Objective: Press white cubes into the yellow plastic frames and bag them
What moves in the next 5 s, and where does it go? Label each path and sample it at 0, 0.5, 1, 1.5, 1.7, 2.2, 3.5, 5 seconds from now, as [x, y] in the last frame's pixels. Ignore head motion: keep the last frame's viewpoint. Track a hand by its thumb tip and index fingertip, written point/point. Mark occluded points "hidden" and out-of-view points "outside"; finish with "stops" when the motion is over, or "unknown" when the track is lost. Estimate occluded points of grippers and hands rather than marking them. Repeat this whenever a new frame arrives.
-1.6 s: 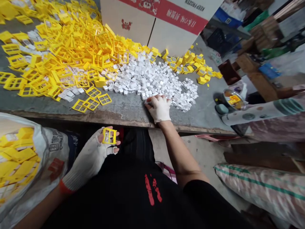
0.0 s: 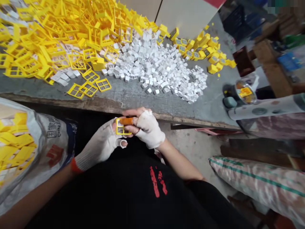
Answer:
yellow four-pane frame: [123, 127] [119, 120] [121, 125] [116, 120] [121, 118] [120, 129] [96, 123] [105, 122]
small white cube: [120, 122] [116, 117] [120, 124] [113, 118] [117, 115] [117, 126] hidden hidden
small white cube: hidden [142, 100] [127, 124] [120, 122] [124, 120] [124, 133] hidden hidden
small white cube: hidden hidden hidden hidden [149, 101] [125, 123] hidden hidden
left hand: [120, 122]/[125, 119] [116, 116]/[119, 115] [120, 125]/[118, 117] [114, 117]/[115, 115] [116, 117]/[117, 115] [117, 126]/[120, 121] [101, 134]/[89, 115] [98, 119]/[106, 115]
right hand: [125, 122]/[123, 119] [141, 101]/[140, 100] [125, 132]/[124, 129] [155, 94]/[155, 88] [148, 101]/[147, 99] [123, 130]/[122, 127] [101, 131]/[107, 129] [135, 108]/[132, 94]

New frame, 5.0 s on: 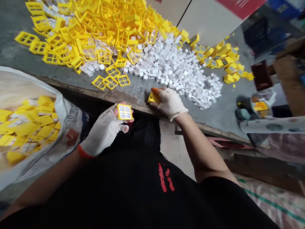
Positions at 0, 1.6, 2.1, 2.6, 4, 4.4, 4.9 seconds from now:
yellow four-pane frame: [125, 112] [115, 128] hidden hidden hidden hidden hidden
yellow four-pane frame: [123, 80] [123, 80] [123, 80] [131, 81] [139, 108] [144, 107] [142, 111]
yellow plastic base: [153, 97] [123, 135] hidden hidden hidden hidden hidden
small white cube: hidden hidden hidden hidden hidden [145, 110] [139, 113]
left hand: [121, 107]/[126, 106] [123, 109]/[140, 104] unknown
right hand: [149, 105]/[148, 91] [129, 134]/[125, 119] unknown

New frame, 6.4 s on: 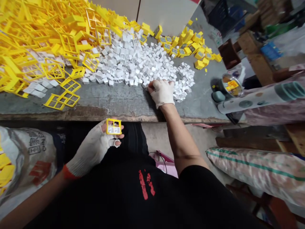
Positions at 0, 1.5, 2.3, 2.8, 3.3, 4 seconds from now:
yellow four-pane frame: [114, 127] [114, 130] hidden hidden hidden [96, 135]
yellow plastic base: hidden hidden hidden [205, 55] [148, 93] [113, 127]
right hand: [149, 89]/[149, 89] [147, 91]/[145, 92] [119, 117]/[117, 113] [198, 44]/[196, 56] [153, 92]/[144, 83] [111, 140]/[107, 112]

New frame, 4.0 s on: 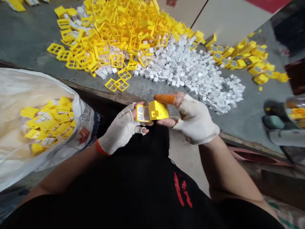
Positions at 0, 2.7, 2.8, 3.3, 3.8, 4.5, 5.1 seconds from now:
yellow four-pane frame: [122, 85] [132, 120] [131, 119] [134, 116] [137, 116] [141, 115] [139, 119]
small white cube: hidden hidden hidden hidden [173, 95] [158, 105] [141, 121]
left hand: [139, 109]/[142, 105] [129, 107]/[135, 106] [130, 108]/[135, 106] [140, 104]/[140, 107] [144, 105]/[142, 109] [139, 107]/[142, 106] [144, 113]/[144, 113]
right hand: [156, 121]/[154, 98] [138, 118]/[140, 102] [143, 113]/[145, 98] [153, 98]/[153, 86] [173, 91]/[171, 89] [156, 109]/[157, 104] [162, 118]/[157, 111]

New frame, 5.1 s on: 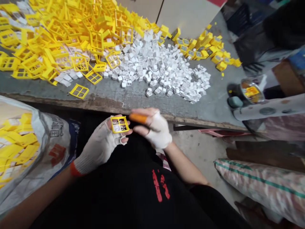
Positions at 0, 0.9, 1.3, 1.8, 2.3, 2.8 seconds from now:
small white cube: hidden hidden hidden [153, 100] [155, 100] [130, 128]
right hand: [137, 121]/[132, 114] [130, 122]/[126, 118] [157, 93]/[156, 89] [159, 94]/[157, 92] [151, 102]/[152, 98] [131, 133]/[131, 130]

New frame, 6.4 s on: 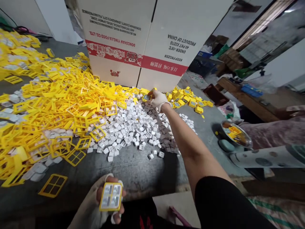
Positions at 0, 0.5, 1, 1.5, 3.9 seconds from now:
yellow four-pane frame: [111, 196] [106, 218] outside outside hidden
yellow plastic base: [146, 98] [141, 126] [133, 168] [115, 220] hidden
left hand: [108, 188]/[112, 185] [101, 213]/[105, 208] outside/[93, 227] outside/[97, 220] unknown
right hand: [146, 102]/[146, 97] [134, 177]/[120, 172] [136, 176]/[126, 157] outside/[108, 198] unknown

